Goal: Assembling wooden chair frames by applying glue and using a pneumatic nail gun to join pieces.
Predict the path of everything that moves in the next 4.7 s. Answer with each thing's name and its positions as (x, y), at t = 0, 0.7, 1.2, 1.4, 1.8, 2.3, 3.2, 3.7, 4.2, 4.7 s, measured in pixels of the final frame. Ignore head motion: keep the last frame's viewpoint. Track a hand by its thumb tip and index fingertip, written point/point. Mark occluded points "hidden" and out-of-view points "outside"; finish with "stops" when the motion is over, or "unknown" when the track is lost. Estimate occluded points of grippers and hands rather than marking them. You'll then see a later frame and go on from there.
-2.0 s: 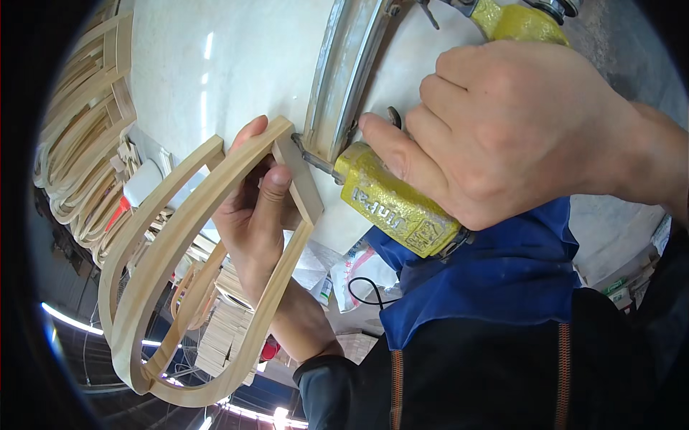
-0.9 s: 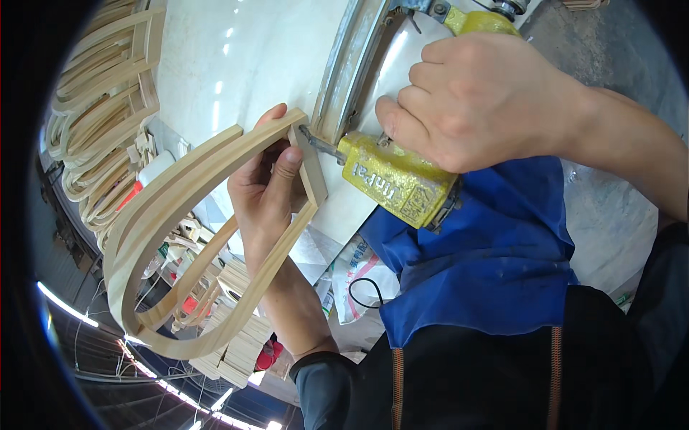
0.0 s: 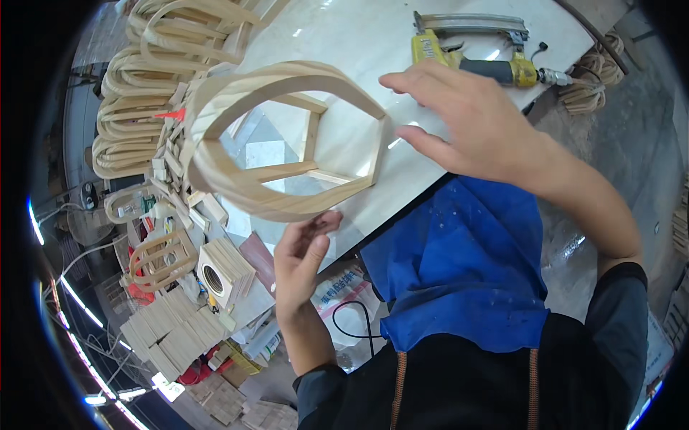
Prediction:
arched wooden frame: (282, 140) (284, 115) (284, 115) (284, 115) (284, 115) (284, 115) (284, 115) (283, 109) (284, 145) (285, 146)
wooden slat with glued ends: hidden (251, 111) (235, 148) (232, 181) (237, 207) (266, 212) (438, 229) (416, 159) (384, 151) (371, 156)
left hand: (325, 233)/(322, 199) (242, 129)/(233, 113) (243, 168)/(224, 153) (246, 194)/(220, 184) (253, 225)/(218, 214) (281, 231)/(248, 208) (427, 254)/(416, 209) (372, 172)/(362, 151) (369, 186)/(362, 173) (369, 184)/(361, 170)
right hand: (417, 125)/(400, 92) (391, 233)/(408, 220) (367, 377)/(380, 373) (369, 386)/(381, 381) (374, 384)/(384, 378) (377, 378)/(385, 373) (433, 242)/(416, 221) (442, 152)/(425, 144) (391, 154)/(382, 147) (376, 159)/(372, 153)

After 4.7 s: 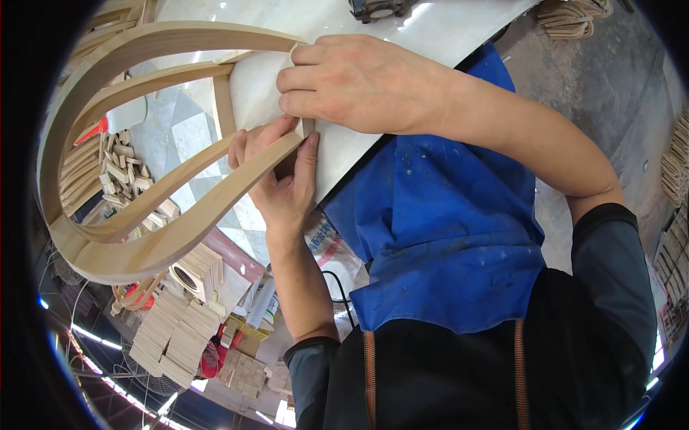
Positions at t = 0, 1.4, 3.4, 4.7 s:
yellow pneumatic nail gun: (382, 8) hidden hidden (415, 124)
arched wooden frame: (167, 140) (202, 149) (184, 143) (198, 149)
wooden slat with glued ends: (304, 102) (300, 121) (297, 88) (295, 89)
right hand: (310, 104)/(303, 98) (295, 103)/(301, 103) outside (383, 121)/(379, 138)

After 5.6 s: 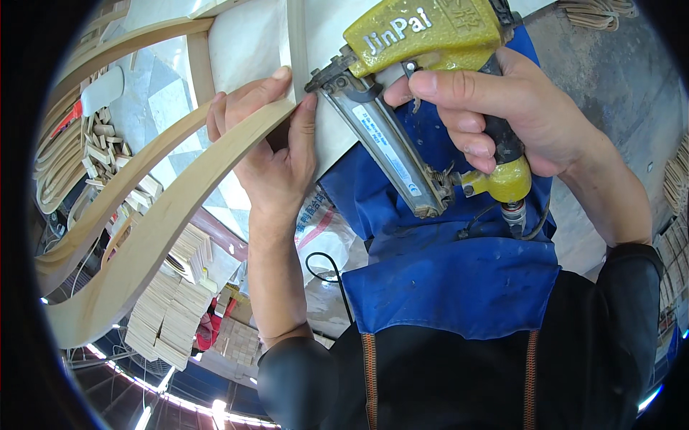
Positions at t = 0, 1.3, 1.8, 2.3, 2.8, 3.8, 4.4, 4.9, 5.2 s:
yellow pneumatic nail gun: (436, 91) (445, 70) (456, 33) (431, 57) (418, 60) (412, 57) stops
arched wooden frame: (162, 145) (125, 127) (128, 124) (131, 126) (137, 126) (134, 133) stops
wooden slat with glued ends: (294, 48) (286, 41) (297, 26) (315, 7) outside (317, 11) stops
left hand: (310, 97)/(290, 72) (308, 102)/(291, 72) (233, 80)/(210, 33) (267, 22)/outside (262, 19)/outside stops
right hand: (406, 79)/(394, 101) (429, 81)/(423, 100) (495, 22)/outside (458, 26)/(441, 5) (441, 21)/(429, 4) (422, 18)/(413, 5) (416, 13)/outside (419, 9)/outside (425, 10)/outside

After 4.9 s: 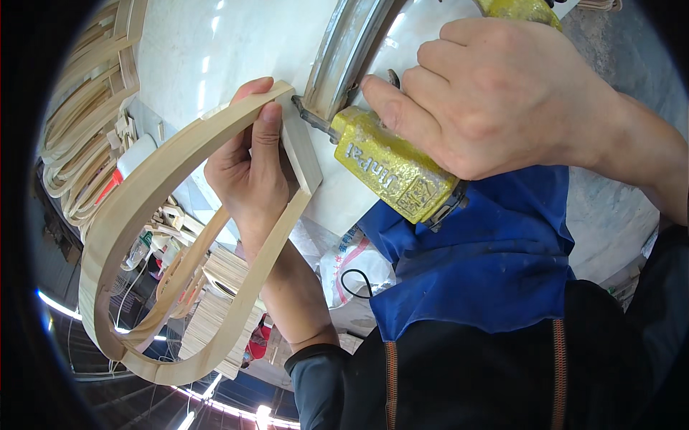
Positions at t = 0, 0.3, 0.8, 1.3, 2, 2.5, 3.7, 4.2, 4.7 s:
yellow pneumatic nail gun: (415, 107) (415, 106) (420, 104) (416, 104) outside outside stops
arched wooden frame: (194, 231) (194, 226) (196, 228) (192, 229) (176, 249) (171, 236) hidden hidden hidden
wooden slat with glued ends: (301, 147) (302, 145) (303, 147) (301, 149) (286, 169) (275, 205) hidden hidden hidden
left hand: (266, 110)/(267, 85) (267, 110)/(268, 86) (265, 111)/(262, 87) (267, 111)/(265, 87) (286, 112)/(277, 92) (273, 173)/(257, 135) (332, 211)/(314, 210) (327, 211)/(311, 208) (397, 262)/(390, 251)
right hand: (403, 84)/(389, 75) (409, 83)/(400, 73) (394, 74)/(391, 64) (376, 77)/(382, 70) outside (264, 94)/(242, 68) unknown

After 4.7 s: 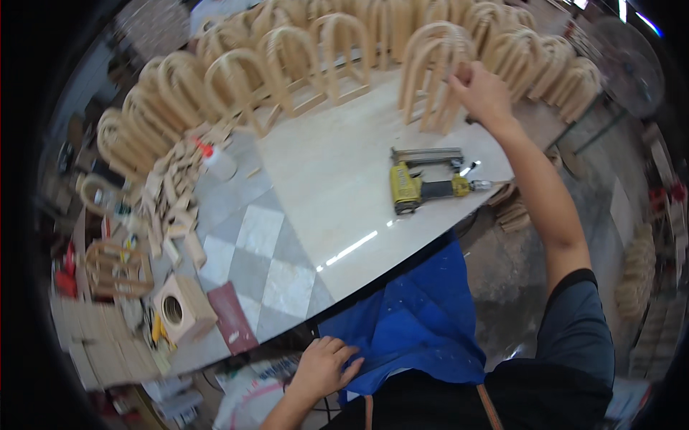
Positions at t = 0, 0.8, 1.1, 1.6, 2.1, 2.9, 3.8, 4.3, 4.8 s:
short wooden slat: hidden hidden hidden hidden hidden hidden (276, 247) (271, 260) (253, 282)
left hand: (349, 359)/(346, 349) (343, 419)/(327, 415) (206, 325)/(192, 309) (192, 219)/(168, 206) (170, 172)/(148, 178) (167, 209)/(156, 188) (287, 270)/(276, 227) (273, 278)/(250, 257) (277, 274)/(261, 250)
right hand: (448, 76)/(466, 82) (409, 188)/(416, 186) (353, 253)/(356, 250) (348, 242)/(352, 242) (351, 247)/(355, 246) (351, 250)/(353, 248) (349, 246)/(353, 245) (311, 258)/(292, 251) (299, 256)/(283, 244)

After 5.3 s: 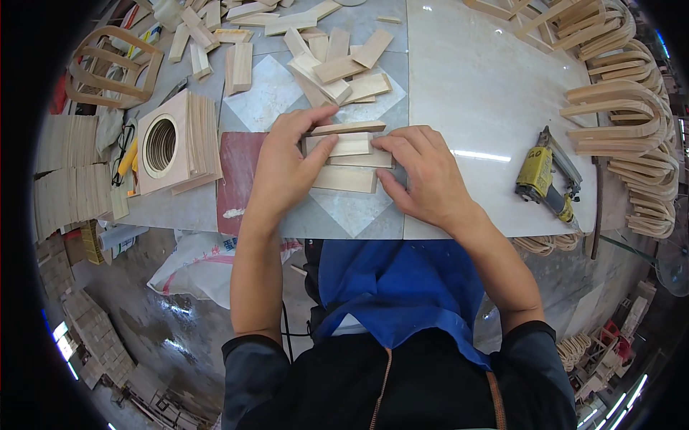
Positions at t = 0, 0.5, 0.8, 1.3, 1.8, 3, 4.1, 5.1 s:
short wooden slat: (339, 144) (337, 145) (370, 127) (361, 139) (363, 139) (355, 135) (364, 132) (364, 132)
short wooden slat: (344, 178) (344, 178) (344, 178) (344, 178) (344, 178) (361, 177) stops
short wooden slat: (348, 128) (331, 178) (342, 215) (343, 209) (346, 210) (356, 199) stops
short wooden slat: (366, 87) (366, 87) (366, 87) (366, 87) (366, 87) (366, 87) (348, 77) (402, 60)
short wooden slat: (339, 69) (339, 69) (339, 69) (339, 69) (339, 69) (339, 69) (325, 51) (312, 22)
short wooden slat: (320, 78) (320, 78) (320, 78) (320, 78) (320, 78) (320, 78) (296, 47) (284, 35)
left hand: (329, 139)/(334, 115) (293, 199)/(302, 177) (317, 218)/(321, 198) (326, 226)/(334, 205) (325, 225)/(329, 206) (359, 211)/(316, 140) (311, 97)/(340, 58) (352, 91)/(378, 80)
right hand: (387, 171)/(379, 143) (374, 153)/(367, 129) (397, 140)/(390, 122) (400, 155)/(388, 140) (380, 226)/(371, 208) unknown

